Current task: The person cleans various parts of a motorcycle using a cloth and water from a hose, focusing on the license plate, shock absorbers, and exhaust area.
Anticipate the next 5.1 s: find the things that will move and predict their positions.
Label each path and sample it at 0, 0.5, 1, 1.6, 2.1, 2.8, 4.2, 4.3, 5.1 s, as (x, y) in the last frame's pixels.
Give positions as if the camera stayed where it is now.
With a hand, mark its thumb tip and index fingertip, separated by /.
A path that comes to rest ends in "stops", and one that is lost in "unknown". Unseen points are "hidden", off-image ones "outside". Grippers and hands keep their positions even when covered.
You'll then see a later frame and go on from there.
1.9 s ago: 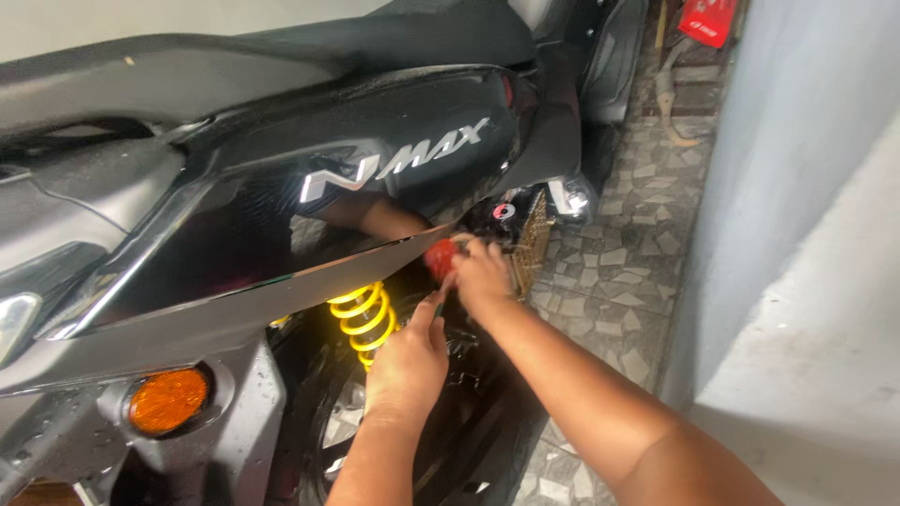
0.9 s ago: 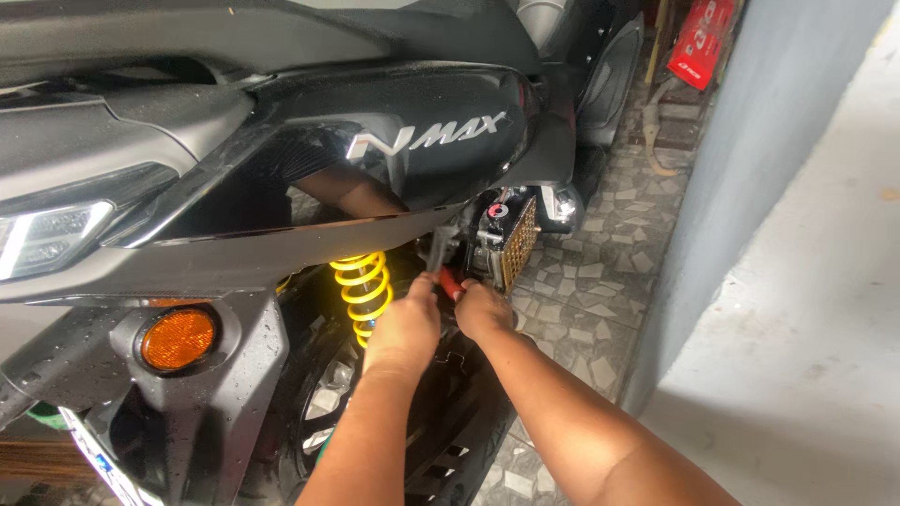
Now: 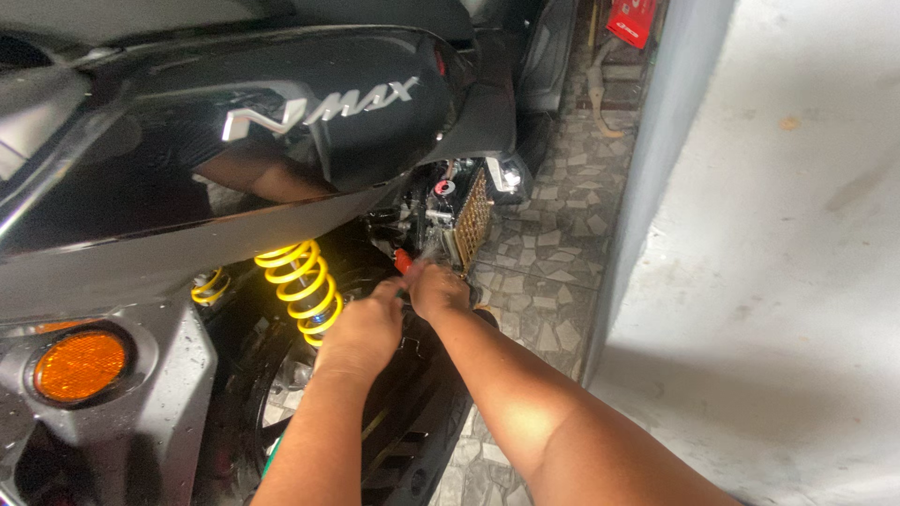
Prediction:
red cleaning cloth: (404, 263) (413, 262) (403, 264) (409, 283) (402, 281) hidden hidden hidden hidden
green garden hose: (398, 291) (383, 283) (372, 293) (360, 302) (371, 308) (354, 305) (340, 293) (338, 293) (347, 289)
left hand: (396, 302)/(396, 280) (383, 293)/(383, 271) (373, 302)/(372, 281) (364, 314)/(358, 287) (363, 315)/(364, 302) (360, 314)/(353, 292) (342, 307)/(336, 290) (341, 308)/(335, 290) (349, 301)/(344, 283)
right hand: (415, 280)/(429, 274) (421, 269)/(426, 269) (413, 282)/(415, 281) (399, 293)/(418, 287) (396, 291)/(416, 285) (343, 264)/(330, 258) (335, 248)/(329, 249) stops

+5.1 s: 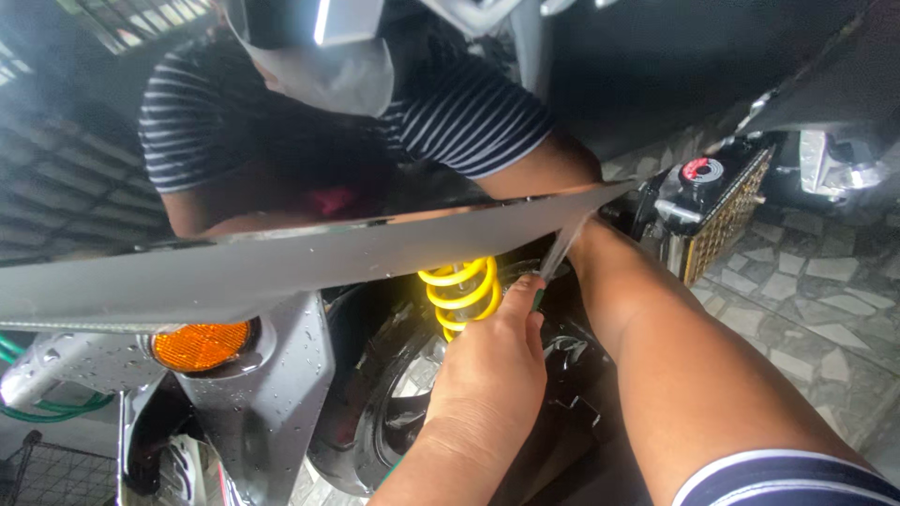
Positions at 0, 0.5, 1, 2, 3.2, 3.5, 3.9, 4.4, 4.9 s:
red cleaning cloth: hidden hidden hidden (569, 231) (573, 227) (684, 297) (665, 210) (668, 273) (629, 256)
green garden hose: (537, 294) (539, 288) (542, 281) (549, 300) (555, 296) (550, 296) (562, 290) (556, 298) (556, 294)
left hand: (535, 319)/(534, 279) (546, 309)/(541, 272) (543, 307)/(539, 269) (546, 318)/(546, 280) (557, 316)/(555, 276) (552, 312)/(550, 273) (557, 314)/(559, 275) stops
right hand: (521, 176)/(516, 177) (518, 175)/(514, 177) (528, 180)/(519, 182) (573, 256)/(569, 247) (566, 260)/(572, 257) (718, 270)/(679, 278) (672, 202)/(645, 205) (671, 281)/(656, 255) (650, 269)/(629, 259)

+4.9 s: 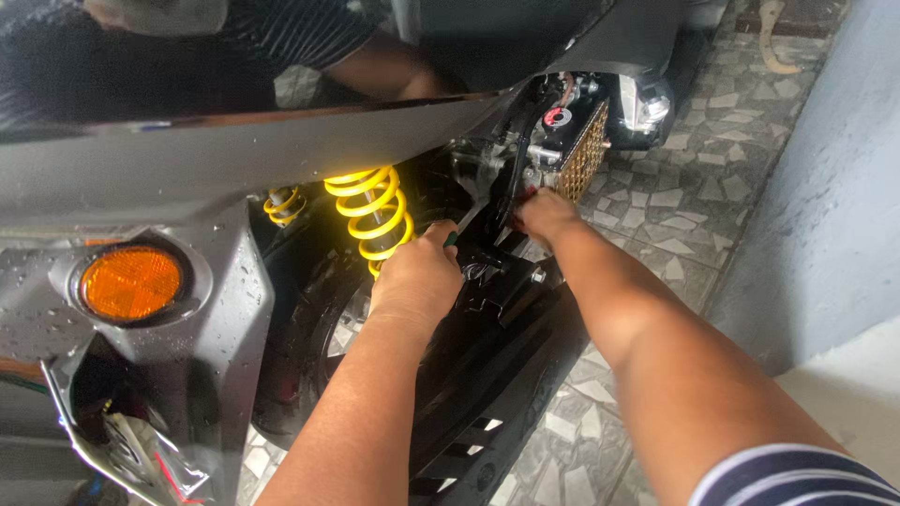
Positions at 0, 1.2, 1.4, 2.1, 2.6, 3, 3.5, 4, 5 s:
red cleaning cloth: (520, 218) (474, 330) (445, 334) (423, 409) (543, 338) outside outside (406, 377) (339, 450)
green garden hose: (450, 239) (386, 237) (264, 319) outside outside outside outside outside outside
left hand: (449, 250)/(451, 223) (379, 266)/(399, 223) (255, 347)/(281, 309) outside outside outside outside outside outside
right hand: (539, 225)/(522, 221) (487, 350)/(497, 337) (449, 340)/(455, 305) (379, 433)/(428, 380) (523, 346)/(582, 323) (495, 460)/(466, 446) outside/(463, 478) (322, 415)/(388, 374) (427, 223)/(406, 233)

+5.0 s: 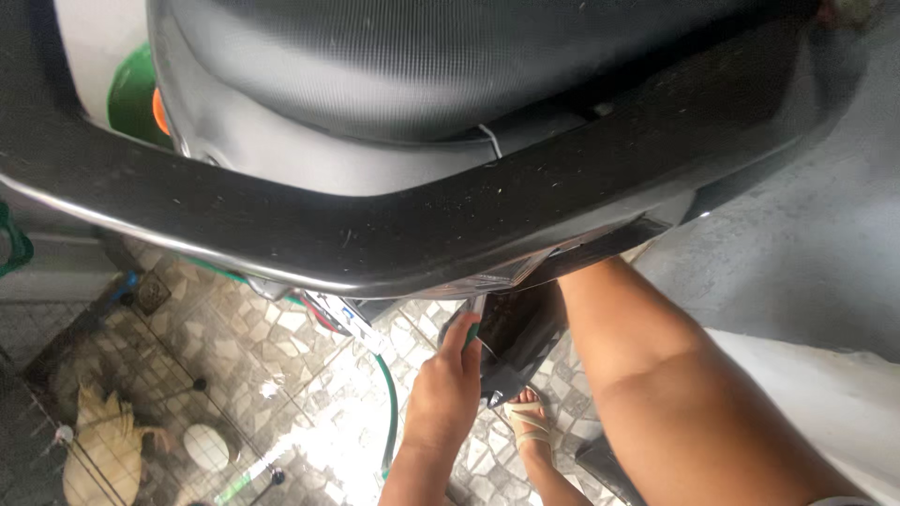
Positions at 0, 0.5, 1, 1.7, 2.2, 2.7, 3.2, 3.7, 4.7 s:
red cleaning cloth: (501, 291) (477, 305) (462, 336) (389, 295) (331, 265) (352, 249) (382, 275) (322, 242) (481, 136)
green garden hose: (471, 333) (425, 365) (395, 421) (183, 447) (130, 339) (217, 153) (272, 105) (281, 120) (338, 90)
left hand: (474, 342)/(471, 315) (427, 371)/(426, 345) (397, 436)/(400, 405) (190, 479)/(204, 410) (125, 354)/(154, 296) (194, 169)/(227, 140) (254, 110)/(290, 98) (269, 127)/(296, 116) (324, 93)/(347, 87)
right hand: (560, 153)/(536, 153) (477, 313)/(483, 299) (452, 333)/(465, 319) (398, 299)/(397, 280) (316, 284)/(333, 244) (330, 259)/(358, 253) (371, 296)/(372, 278) (307, 246)/(325, 237) (469, 109)/(497, 113)

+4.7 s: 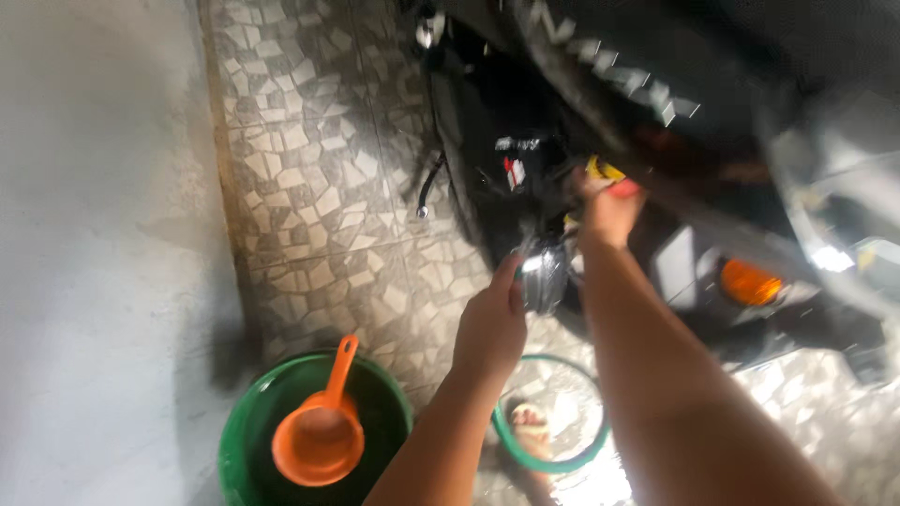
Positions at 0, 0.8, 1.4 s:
red cleaning cloth: (622, 188) (573, 186) (581, 189)
green garden hose: (517, 270) (488, 213) (500, 226)
left hand: (514, 286)/(516, 259) (491, 222)/(494, 201) (499, 234)/(505, 211)
right hand: (581, 175)/(615, 158) (541, 175)/(569, 162) (535, 195)/(576, 168)

